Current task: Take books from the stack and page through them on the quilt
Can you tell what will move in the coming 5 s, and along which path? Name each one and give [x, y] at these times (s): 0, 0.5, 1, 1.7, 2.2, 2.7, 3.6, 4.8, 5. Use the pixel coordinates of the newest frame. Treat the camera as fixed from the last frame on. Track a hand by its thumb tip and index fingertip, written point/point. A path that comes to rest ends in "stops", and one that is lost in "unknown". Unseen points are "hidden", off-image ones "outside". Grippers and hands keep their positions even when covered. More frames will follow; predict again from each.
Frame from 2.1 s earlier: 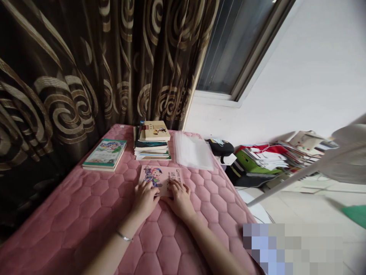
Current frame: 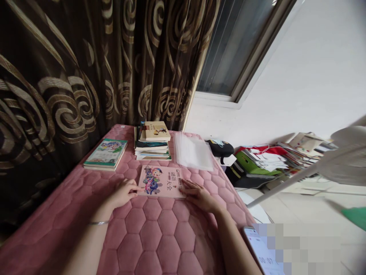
pink illustrated book: [161, 182] [161, 182] [161, 182] [160, 181] [162, 181] [160, 190] [161, 182] stops
left hand: [137, 193]/[144, 190] [135, 194]/[142, 191] [145, 195]/[144, 191] [150, 194]/[150, 192] [148, 191]/[150, 188] [137, 183]/[142, 178] [146, 186]/[152, 182] [158, 207]/[157, 203] [156, 206]/[158, 201]
right hand: [186, 197]/[178, 189] [187, 197]/[181, 189] [186, 190]/[180, 188] [166, 168]/[165, 168] [167, 169]/[167, 169] [174, 182]/[176, 185] [176, 181]/[175, 182] [162, 207]/[164, 193] [164, 207]/[165, 195]

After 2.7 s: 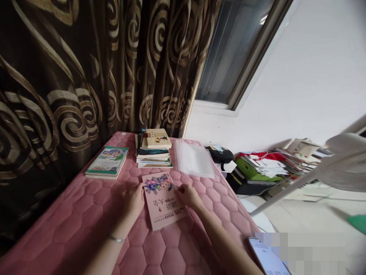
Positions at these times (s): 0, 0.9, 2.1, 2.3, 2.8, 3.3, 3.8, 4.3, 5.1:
pink illustrated book: [163, 199] [163, 191] stops
left hand: [140, 192]/[144, 186] [149, 194]/[154, 191] [161, 217]/[160, 213] [160, 216]/[161, 210] [148, 217]/[153, 207] [146, 216]/[153, 208] [161, 219]/[162, 209] [159, 216]/[160, 211] [149, 215]/[154, 208]
right hand: [177, 190]/[179, 194] [179, 189]/[178, 190] [165, 217]/[167, 202] [168, 217]/[168, 204] [181, 217]/[173, 208] [184, 218]/[175, 206] [165, 223]/[165, 205] [167, 217]/[163, 206] [183, 218]/[176, 208]

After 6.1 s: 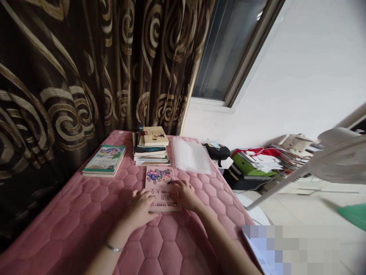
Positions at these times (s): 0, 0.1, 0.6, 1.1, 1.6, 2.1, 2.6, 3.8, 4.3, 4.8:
left hand: [157, 213]/[155, 206] [159, 213]/[158, 205] [156, 212]/[156, 209] [134, 189]/[142, 186] [140, 188]/[145, 184] [151, 197]/[159, 201] [157, 200]/[158, 200] unknown
right hand: [172, 195]/[169, 193] [167, 189]/[165, 185] [158, 174]/[162, 171] [176, 187]/[177, 184] [178, 186]/[179, 180] [169, 196]/[168, 194] [162, 200]/[164, 197] [183, 201]/[178, 197] [162, 197]/[167, 191] [180, 200]/[178, 194]

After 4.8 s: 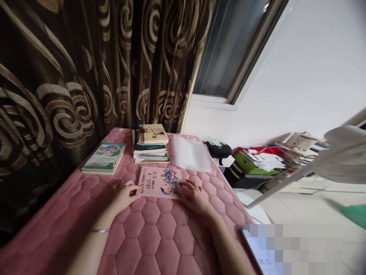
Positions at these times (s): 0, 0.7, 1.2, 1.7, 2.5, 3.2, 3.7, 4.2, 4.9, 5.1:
pink illustrated book: [160, 183] [160, 183] [160, 183] [161, 189] [161, 189] [159, 189] [159, 188] [157, 185] [156, 185] [160, 175]
left hand: [139, 195]/[141, 189] [136, 195]/[141, 189] [138, 193]/[141, 187] [144, 189]/[148, 183] [164, 190]/[164, 178] [154, 189]/[155, 179] [151, 182]/[149, 185] [147, 180]/[147, 182] [145, 180]/[146, 180] [147, 178]/[147, 178]
right hand: [179, 198]/[176, 193] [178, 195]/[175, 190] [160, 176]/[160, 167] [169, 184]/[177, 183] [170, 184]/[170, 177] [163, 189]/[165, 178] [167, 188]/[167, 178] [168, 181]/[167, 180] [169, 181]/[167, 182] [175, 179]/[175, 175]

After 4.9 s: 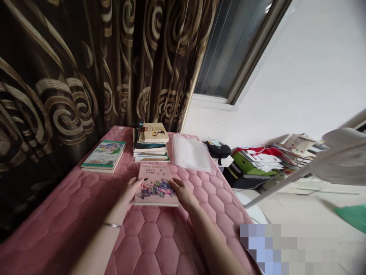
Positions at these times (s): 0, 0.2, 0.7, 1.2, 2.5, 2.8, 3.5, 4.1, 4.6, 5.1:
pink illustrated book: [156, 183] [160, 173] [163, 175] [159, 171] [106, 155] [107, 156] [106, 157] [104, 156] stops
left hand: [145, 178]/[146, 178] [148, 176]/[147, 176] [144, 178]/[144, 179] [141, 177]/[143, 177] [91, 156]/[92, 154] [91, 160]/[94, 158] [90, 169]/[92, 159] [88, 170]/[89, 156] [148, 201]/[152, 193] [151, 199]/[153, 192]
right hand: [170, 180]/[167, 181] [176, 178]/[175, 174] [177, 180]/[175, 181] [175, 180]/[172, 179] [118, 154]/[118, 157] [118, 154]/[119, 157] [116, 161]/[116, 160] [117, 162]/[115, 160] [164, 193]/[156, 190] [181, 176]/[175, 174]

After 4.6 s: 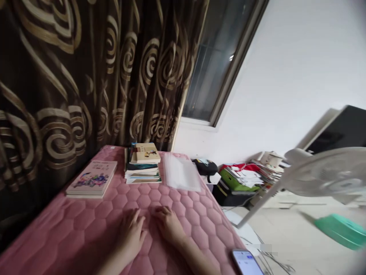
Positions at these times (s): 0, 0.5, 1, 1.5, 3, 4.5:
clear plastic book cover: hidden hidden [183, 172] [182, 172] [152, 208] [149, 228]
left hand: [141, 229]/[145, 219] [144, 226]/[146, 217] [144, 227]/[146, 218] [144, 224]/[146, 218] [140, 213]/[143, 214] [110, 221]/[111, 225]
right hand: [158, 218]/[150, 215] [175, 198]/[169, 196] [181, 183]/[182, 176] [190, 176]/[188, 169] [147, 235]/[144, 216] [183, 217]/[179, 211]

